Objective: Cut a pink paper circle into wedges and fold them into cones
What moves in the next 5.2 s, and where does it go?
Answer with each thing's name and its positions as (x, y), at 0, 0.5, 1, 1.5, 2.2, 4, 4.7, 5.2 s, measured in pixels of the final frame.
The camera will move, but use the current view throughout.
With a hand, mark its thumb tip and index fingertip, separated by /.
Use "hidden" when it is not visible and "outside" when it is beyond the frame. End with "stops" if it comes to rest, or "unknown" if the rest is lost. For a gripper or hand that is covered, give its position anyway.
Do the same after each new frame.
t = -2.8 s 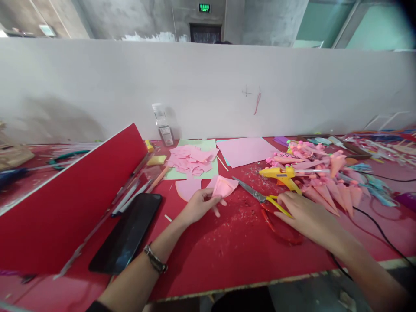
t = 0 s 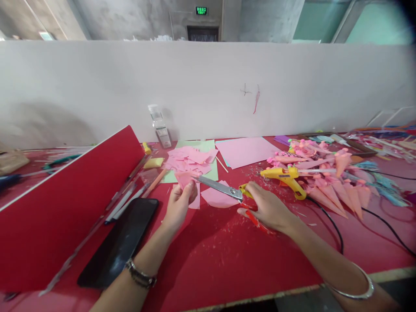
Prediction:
scissors with yellow and red handles: (239, 195) (238, 198) (237, 198) (238, 198) (236, 202) (237, 200) (255, 203) (262, 199)
small folded pink paper wedge: (185, 179) (187, 179) (194, 184) (194, 184) (196, 187) hidden (164, 213) (164, 213)
pink paper quarter circle: (219, 197) (219, 197) (219, 197) (219, 197) (219, 197) (219, 197) (226, 199) (227, 207)
left hand: (192, 181)/(188, 197) (194, 182)/(186, 199) (199, 186)/(189, 201) (202, 188)/(197, 203) (206, 189)/(205, 197) unknown
right hand: (241, 207)/(242, 195) (238, 212)/(239, 200) (240, 212)/(241, 199) (238, 213)/(241, 202) (235, 217)/(236, 199) (239, 205)/(243, 200) (259, 208)/(267, 208) (266, 208)/(273, 206)

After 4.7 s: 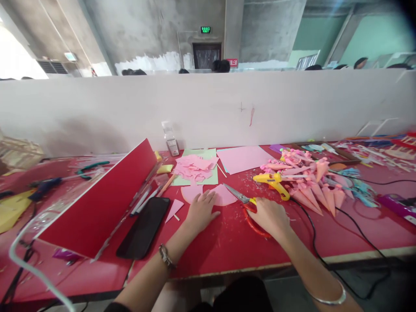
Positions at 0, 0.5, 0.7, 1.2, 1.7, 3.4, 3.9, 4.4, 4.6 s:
scissors with yellow and red handles: (247, 201) (252, 199) (256, 199) stops
pink paper quarter circle: (222, 196) (223, 202) (220, 201) (219, 200) (219, 201) (218, 205) (219, 203) (219, 198) (213, 199)
left hand: (217, 211)/(218, 196) (222, 222)/(220, 206) (220, 216)/(219, 207) (219, 217)/(220, 210) (213, 220)/(217, 210) unknown
right hand: (250, 205)/(257, 206) (256, 205)/(262, 204) (239, 214)/(236, 205) (226, 218)/(221, 217) (223, 214)/(220, 217) (225, 225)/(220, 214) (211, 218)/(220, 203) (220, 208)/(222, 211) (219, 209)/(217, 212)

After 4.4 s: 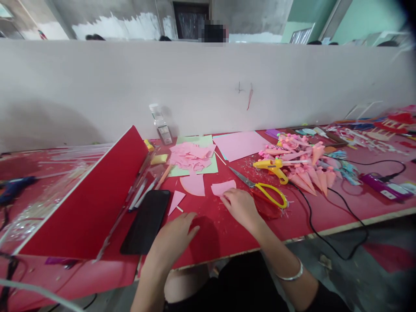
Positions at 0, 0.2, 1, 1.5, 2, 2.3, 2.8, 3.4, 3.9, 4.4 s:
pink paper quarter circle: (223, 188) (218, 190) (229, 188) (222, 187) (228, 170) (222, 193) (217, 219) stops
right hand: (223, 197)/(224, 200) (223, 198)/(221, 201) (244, 181)/(238, 178) (234, 174)/(229, 172) (237, 172)/(237, 174) (232, 190)/(229, 174) (232, 240)/(226, 227) (230, 226)/(229, 229) (230, 225)/(232, 229) (233, 225)/(234, 226)

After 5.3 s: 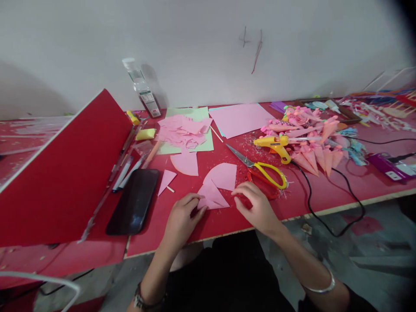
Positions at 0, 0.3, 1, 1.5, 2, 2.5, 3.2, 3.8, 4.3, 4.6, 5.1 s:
left hand: (204, 206)/(205, 202) (210, 209)/(210, 202) (208, 203)/(201, 205) (207, 203)/(200, 211) (207, 203)/(199, 210) (206, 203)/(198, 211) (205, 204)/(198, 211) (210, 209)/(205, 205) (153, 193)/(133, 179) (163, 193)/(144, 174) (213, 210)/(209, 188)
right hand: (238, 198)/(232, 197) (217, 206)/(217, 208) (219, 204)/(224, 208) (224, 205)/(224, 207) (231, 202)/(223, 204) (224, 206)/(226, 207) (226, 203)/(227, 206) (220, 208)/(219, 205) stops

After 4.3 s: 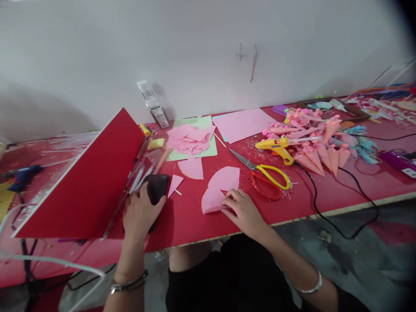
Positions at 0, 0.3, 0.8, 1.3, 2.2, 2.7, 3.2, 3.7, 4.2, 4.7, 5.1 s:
pink paper quarter circle: (213, 201) (212, 201) (215, 201) (214, 200) (216, 200) (211, 199) (210, 200) (210, 200) (210, 200) (212, 197) (212, 156)
left hand: (163, 195)/(146, 182) (171, 194)/(155, 178) (217, 211)/(213, 190) (217, 206)/(216, 205) (215, 208)/(212, 205) (197, 207)/(196, 197) (134, 221)/(126, 210) (139, 220)/(128, 209) (134, 219)/(127, 209) (208, 211)/(198, 188) (228, 177)/(229, 175)
right hand: (223, 209)/(222, 208) (223, 209)/(222, 208) (225, 207)/(224, 208) (223, 205)/(225, 207) (234, 205)/(228, 203) (222, 206)/(226, 205) (223, 207)/(226, 204) (223, 206)/(226, 204) (223, 206)/(226, 204) (229, 200)/(227, 202) (228, 165)/(226, 166)

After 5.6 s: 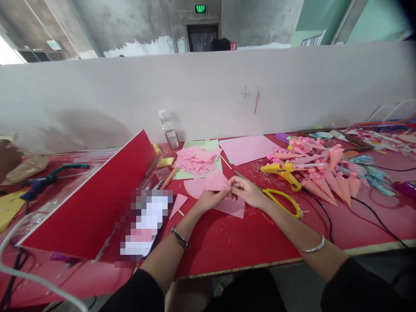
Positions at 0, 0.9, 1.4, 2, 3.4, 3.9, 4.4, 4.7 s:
pink paper quarter circle: (216, 181) (216, 179) (216, 179) (216, 177) (225, 190) (228, 215) (225, 215) (225, 215)
left hand: (230, 188)/(228, 198) (227, 185)/(225, 193) (225, 185)/(225, 189) (228, 185)/(225, 196) (216, 180)/(210, 191) (230, 220)/(229, 206) (221, 229)/(221, 228) (219, 225)/(217, 233)
right hand: (229, 188)/(231, 190) (231, 187)/(232, 192) (233, 184)/(232, 191) (230, 190)/(228, 198) (237, 194)/(231, 176) (234, 221)/(226, 218) (228, 220)/(228, 223) (225, 218)/(234, 217)

